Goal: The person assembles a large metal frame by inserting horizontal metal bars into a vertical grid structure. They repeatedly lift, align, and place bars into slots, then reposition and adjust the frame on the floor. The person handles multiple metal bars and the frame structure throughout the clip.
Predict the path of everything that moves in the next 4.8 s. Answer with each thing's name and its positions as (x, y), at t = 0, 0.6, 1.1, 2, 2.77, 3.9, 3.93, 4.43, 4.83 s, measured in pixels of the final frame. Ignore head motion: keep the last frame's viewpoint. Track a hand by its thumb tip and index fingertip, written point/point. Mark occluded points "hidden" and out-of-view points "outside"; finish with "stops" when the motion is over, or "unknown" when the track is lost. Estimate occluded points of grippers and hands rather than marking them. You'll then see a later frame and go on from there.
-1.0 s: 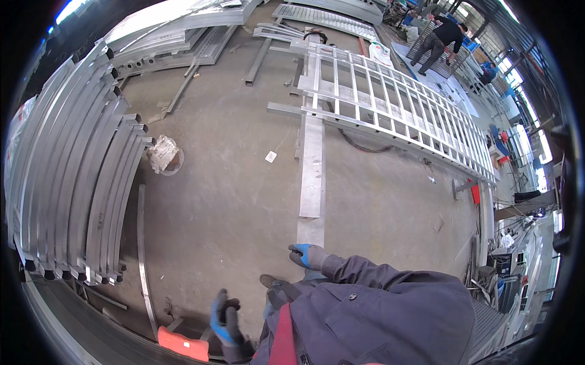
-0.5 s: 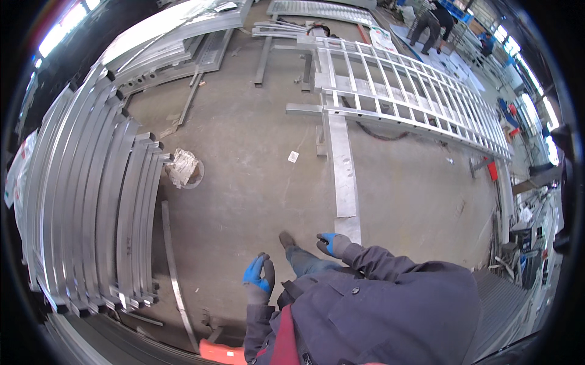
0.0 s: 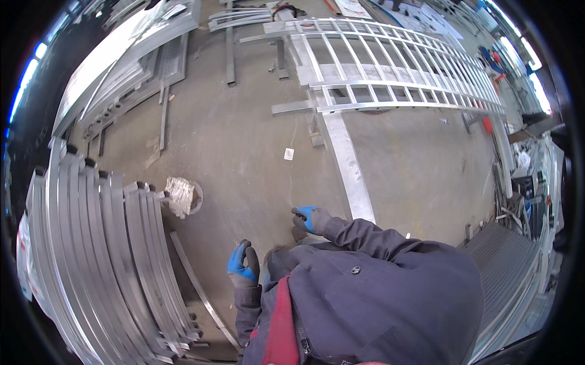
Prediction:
large metal grid frame: (409, 66) (409, 66) (409, 66) (409, 66) (409, 66) (368, 47) (368, 47) (372, 47) (377, 43)
left hand: (251, 248)/(248, 242) (216, 145)/(216, 131) (210, 89)/(217, 73) (218, 35)/(221, 35) (254, 22)/(258, 20) (287, 33)/(287, 32) stops
right hand: (296, 221)/(295, 211) (283, 163)/(289, 160) (257, 94)/(261, 99) (250, 54)/(256, 57) (280, 34)/(286, 40) (299, 48)/(309, 52) (298, 48)/(308, 52) (299, 50)/(304, 53) (303, 50)/(306, 53)

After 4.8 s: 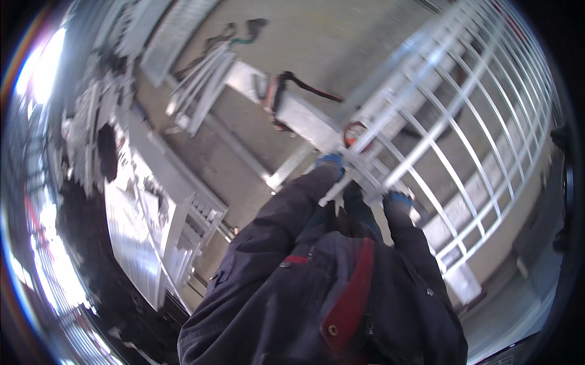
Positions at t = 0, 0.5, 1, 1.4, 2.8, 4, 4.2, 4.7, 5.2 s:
large metal grid frame: (475, 123) (473, 100) stops
left hand: (341, 171)/(338, 160) (376, 218)/(390, 193) (339, 327)/(346, 332) (234, 275)/(221, 261) (169, 200)/(174, 189) (155, 54)/(161, 47) (177, 14)/(184, 12) outside outside
right hand: (386, 197)/(389, 195) (354, 152)/(357, 140) (308, 113)/(311, 107) (241, 190)/(240, 182) (209, 204)/(215, 197) (218, 36)/(229, 33) (243, 38)/(254, 41) (289, 11)/(296, 18) outside

